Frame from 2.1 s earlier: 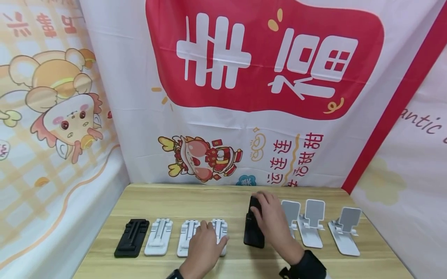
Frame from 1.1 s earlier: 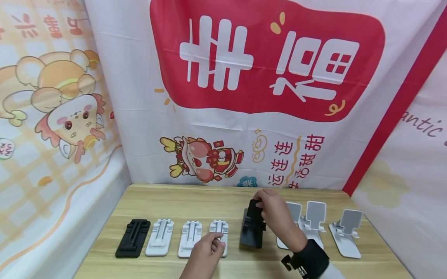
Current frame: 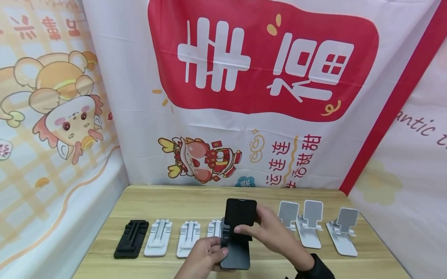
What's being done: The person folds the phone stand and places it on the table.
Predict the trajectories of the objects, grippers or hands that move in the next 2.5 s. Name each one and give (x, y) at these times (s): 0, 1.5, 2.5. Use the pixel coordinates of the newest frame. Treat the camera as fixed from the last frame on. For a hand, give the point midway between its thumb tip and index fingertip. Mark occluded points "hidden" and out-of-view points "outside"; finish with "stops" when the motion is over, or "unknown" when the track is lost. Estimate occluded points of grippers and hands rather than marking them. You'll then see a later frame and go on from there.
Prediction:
black phone stand: (237, 234) (222, 231) (225, 232)
left hand: (226, 246) (212, 236) (215, 236)
right hand: (232, 216) (217, 251) (227, 225)

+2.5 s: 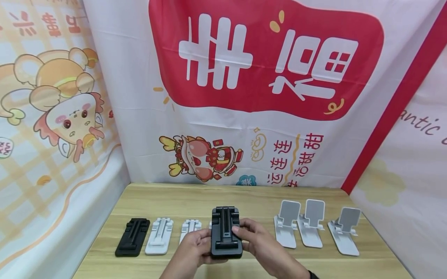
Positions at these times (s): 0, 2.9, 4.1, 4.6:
black phone stand: (226, 232) hidden (130, 266) (130, 266)
white phone stand: (287, 224) (277, 226) (239, 242) (241, 239)
right hand: (228, 224) (271, 204) (228, 220) (226, 230)

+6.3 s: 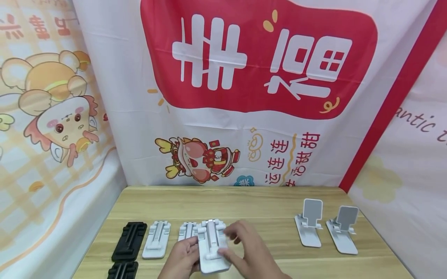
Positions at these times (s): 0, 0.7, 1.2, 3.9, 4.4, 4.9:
white phone stand: (212, 246) (220, 251) (221, 253) (163, 268) (155, 269) (155, 269)
white phone stand: (310, 222) (310, 222) (310, 222) (295, 223) (250, 243) (237, 247)
left hand: (204, 242) (209, 246) (210, 247) (175, 254) unknown
right hand: (215, 243) (224, 241) (225, 246) (294, 203) (253, 215) (236, 222)

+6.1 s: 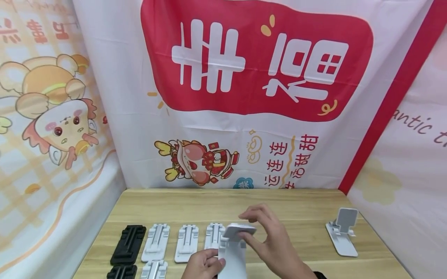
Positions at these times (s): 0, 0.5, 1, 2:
white phone stand: (234, 250) (229, 257) (218, 246) (224, 253)
left hand: (221, 256) (217, 254) (205, 243) (211, 247)
right hand: (234, 228) (228, 249) (213, 269) (228, 249)

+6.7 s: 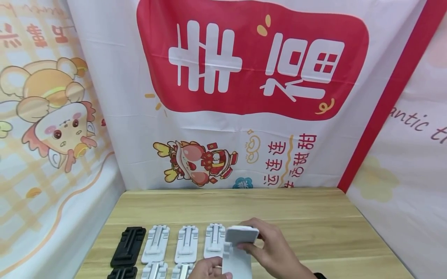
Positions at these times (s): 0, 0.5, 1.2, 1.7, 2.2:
white phone stand: (238, 251) (236, 252) (224, 247) (228, 251) (230, 252)
right hand: (231, 238) (236, 230) (217, 277) (233, 240) (234, 244)

